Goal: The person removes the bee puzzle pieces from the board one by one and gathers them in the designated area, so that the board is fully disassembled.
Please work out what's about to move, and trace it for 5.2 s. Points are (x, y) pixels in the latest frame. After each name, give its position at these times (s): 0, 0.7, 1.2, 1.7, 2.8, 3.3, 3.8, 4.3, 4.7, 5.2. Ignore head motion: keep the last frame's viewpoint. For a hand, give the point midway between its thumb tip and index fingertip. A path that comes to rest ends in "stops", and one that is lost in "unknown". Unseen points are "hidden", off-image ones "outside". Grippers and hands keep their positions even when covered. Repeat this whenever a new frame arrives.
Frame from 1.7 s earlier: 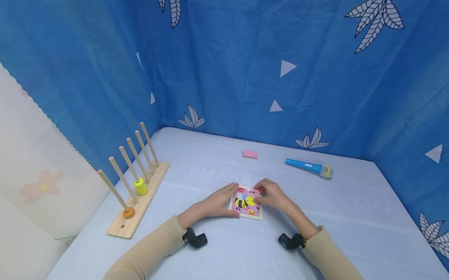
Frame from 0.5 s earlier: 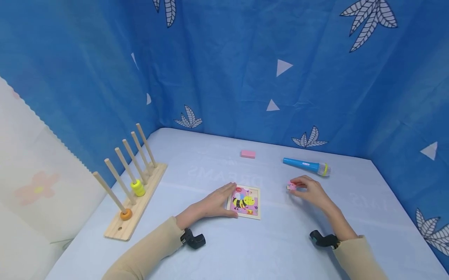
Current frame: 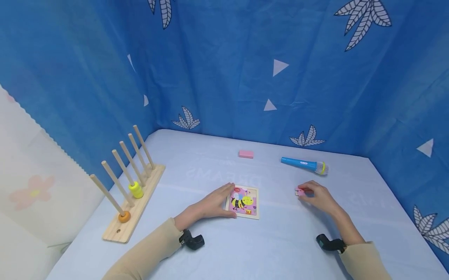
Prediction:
yellow bee-face puzzle piece: (250, 201) (250, 201) (250, 201) (250, 201) (270, 193) (299, 202) stops
left hand: (235, 202) (245, 198) stops
right hand: (300, 193) (261, 192) (252, 200) (251, 202) (274, 197) (302, 204) (295, 202) (253, 207) (250, 209) (249, 211)

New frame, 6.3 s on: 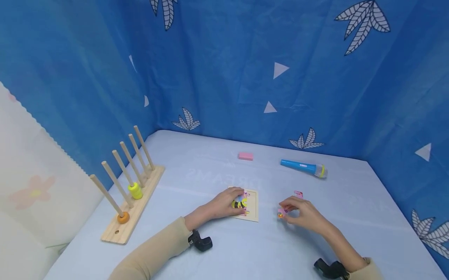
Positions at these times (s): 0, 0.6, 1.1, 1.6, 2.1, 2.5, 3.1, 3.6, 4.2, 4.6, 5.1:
pink honey-pot puzzle piece: (282, 213) (301, 221) stops
pink edge puzzle piece: (246, 194) (246, 194) (246, 194) (246, 194) (243, 194) (243, 194) (247, 189) (278, 187) (282, 189) stops
right hand: (281, 214) (302, 223) (294, 208) (249, 193) (247, 196) (246, 196) (253, 191) (285, 190) (289, 191) (287, 190) (251, 191)

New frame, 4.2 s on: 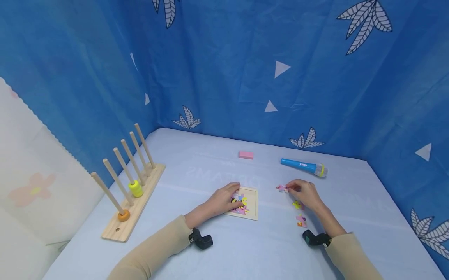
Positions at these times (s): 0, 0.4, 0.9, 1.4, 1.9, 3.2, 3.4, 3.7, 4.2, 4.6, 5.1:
bee-body and wing puzzle piece: (241, 200) (241, 200) (241, 200) (240, 201) (240, 199) (252, 195) (263, 192) (277, 193) (284, 200) stops
right hand: (289, 190) (287, 188) (251, 190) (243, 198) (242, 199) (252, 195) (264, 192) (278, 192) (286, 200) (287, 201) (282, 195)

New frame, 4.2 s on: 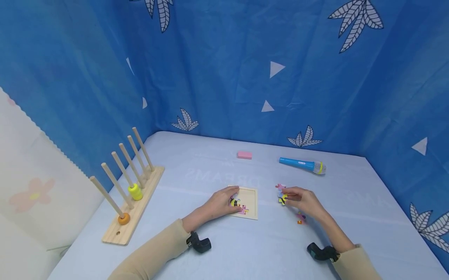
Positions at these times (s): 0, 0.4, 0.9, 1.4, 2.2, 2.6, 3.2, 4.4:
pink striped-belly puzzle piece: (243, 209) (243, 209) (243, 209) (243, 209) (240, 209) (240, 210) (240, 209) (278, 211)
right hand: (285, 199) (286, 200) (281, 193) (248, 207) (243, 212) (243, 212) (242, 212) (281, 213)

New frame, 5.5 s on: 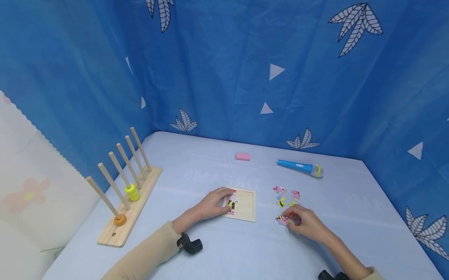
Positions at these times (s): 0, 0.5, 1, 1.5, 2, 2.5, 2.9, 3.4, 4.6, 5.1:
right hand: (286, 223) (285, 218) (256, 198) (234, 196) (232, 198) (232, 197) (233, 197) (233, 197) (233, 197) (238, 193)

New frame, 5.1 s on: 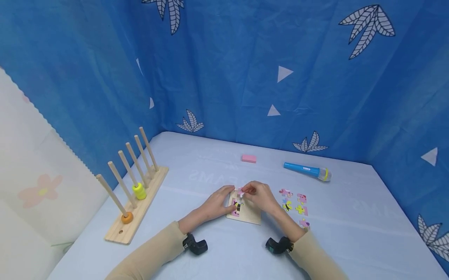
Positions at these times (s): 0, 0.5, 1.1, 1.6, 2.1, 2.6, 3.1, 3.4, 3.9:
pink red-marked corner puzzle piece: (241, 192) (269, 188) (272, 189) stops
right hand: (244, 194) (272, 189) (275, 192) (252, 192) (238, 203) (238, 204) stops

